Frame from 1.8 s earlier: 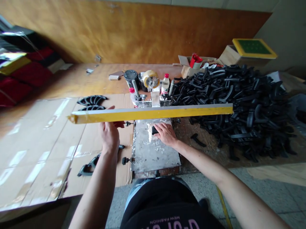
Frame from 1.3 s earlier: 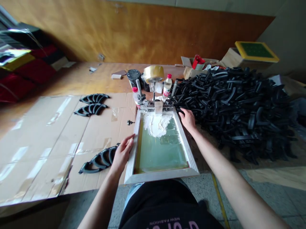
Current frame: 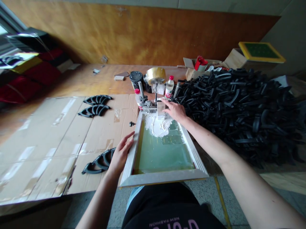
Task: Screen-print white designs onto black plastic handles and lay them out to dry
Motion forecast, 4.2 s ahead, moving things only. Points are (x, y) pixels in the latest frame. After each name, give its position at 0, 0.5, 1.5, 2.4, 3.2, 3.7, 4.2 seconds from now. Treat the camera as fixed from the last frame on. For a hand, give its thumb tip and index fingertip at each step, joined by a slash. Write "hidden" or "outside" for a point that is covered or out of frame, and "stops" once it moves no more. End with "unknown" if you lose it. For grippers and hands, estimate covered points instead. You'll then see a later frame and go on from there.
screen-printing frame with yellow edge: (162, 146) (164, 113) (138, 112) stops
small wooden squeegee: (162, 108) (160, 101) stops
nested bunch of black handles: (100, 162) (100, 162) (83, 168) (86, 160) (83, 122) (87, 124) (87, 124)
black plastic handle: hidden (162, 132) (120, 147) (121, 150) stops
left hand: (133, 138)/(134, 134) (128, 119)/(132, 117) unknown
right hand: (165, 110)/(163, 99) (167, 134)/(165, 129) (109, 167)/(111, 161) (112, 162)/(110, 158) (115, 163)/(110, 159) (137, 145)/(134, 145) (199, 124)/(196, 122)

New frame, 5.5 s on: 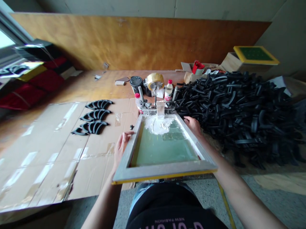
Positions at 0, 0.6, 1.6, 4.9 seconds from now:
screen-printing frame with yellow edge: (163, 145) (162, 145) (164, 117) (162, 144)
small wooden squeegee: (161, 109) (159, 132) (161, 106) (161, 106)
left hand: (127, 133)/(133, 134) (141, 146)/(138, 141) (125, 119)/(130, 116) (128, 134)/(135, 134)
right hand: (184, 118)/(182, 116) (163, 133)/(161, 133) (176, 122)/(175, 119) (183, 118)/(181, 114)

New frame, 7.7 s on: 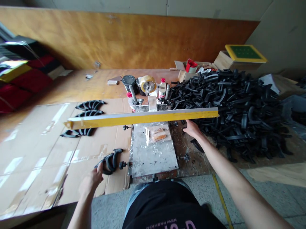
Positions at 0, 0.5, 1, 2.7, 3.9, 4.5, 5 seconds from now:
screen-printing frame with yellow edge: (146, 118) (150, 116) (156, 147) (157, 115) (151, 114) (151, 114) (156, 145)
black plastic handle: (184, 124) (150, 135) hidden (149, 134) (89, 175) (89, 175) hidden
black plastic handle: hidden hidden hidden hidden (162, 131) (153, 134) hidden
right hand: (183, 129)/(181, 120) (155, 138)/(153, 134) (173, 118)/(172, 115) (164, 128)/(164, 123) (165, 132)/(161, 128) (152, 140)/(148, 134) (168, 115)/(169, 107)

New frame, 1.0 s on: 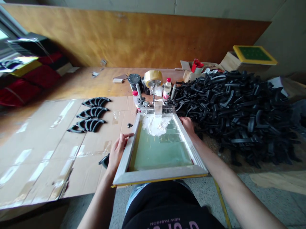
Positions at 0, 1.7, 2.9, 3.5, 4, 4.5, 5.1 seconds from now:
screen-printing frame with yellow edge: (159, 146) (162, 114) (156, 114) (156, 113) (159, 144) stops
small wooden squeegee: (158, 108) (158, 108) (158, 108) (158, 108) (158, 108) (157, 134) (156, 119)
black plastic handle: hidden (157, 133) (104, 170) (104, 170) hidden hidden hidden
black plastic handle: hidden hidden (166, 131) (156, 133) hidden hidden hidden
left hand: (125, 135)/(133, 134) (120, 115)/(127, 112) (110, 138)/(113, 143) (115, 111)/(126, 111) (135, 144)/(135, 139) (137, 146)/(136, 141) (135, 145)/(134, 140)
right hand: (178, 118)/(177, 115) (168, 128)/(169, 123) (169, 132)/(166, 128) (156, 140)/(153, 133) (173, 115)/(174, 107) (162, 134)/(161, 135) (157, 124)/(154, 118)

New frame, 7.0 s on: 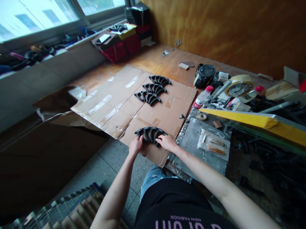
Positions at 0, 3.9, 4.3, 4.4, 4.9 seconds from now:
nested bunch of black handles: (151, 134) (141, 108) stops
black plastic handle: hidden (267, 188) (250, 163) (227, 148) (215, 141)
right hand: (155, 140)/(157, 140) (272, 189)/(270, 187) (250, 166)/(251, 161) (226, 150)/(227, 147) (204, 151)/(205, 139)

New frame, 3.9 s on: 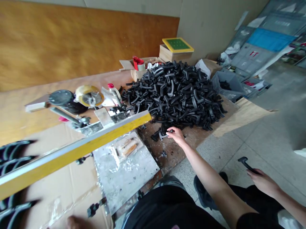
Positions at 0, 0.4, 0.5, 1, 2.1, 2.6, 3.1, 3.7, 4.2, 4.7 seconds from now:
screen-printing frame with yellow edge: (86, 146) (86, 146) (86, 146) (86, 146) (112, 166) (98, 145) (112, 165) (126, 162) (126, 161) (121, 172)
small wooden squeegee: (104, 118) (104, 118) (104, 118) (104, 118) (104, 118) (104, 118) (104, 118) (120, 132) (117, 145) (107, 127)
black plastic handle: (166, 134) (144, 137) (130, 142) (118, 149) hidden (121, 149) hidden hidden hidden hidden
right hand: (166, 133)/(167, 131) (144, 139)/(144, 134) (130, 145)/(129, 142) (119, 165)/(109, 158) (135, 120)/(131, 119) (121, 154)/(118, 145) (135, 121)/(133, 118) (122, 133)/(120, 133) (121, 147)/(121, 150) (112, 126)/(102, 116)

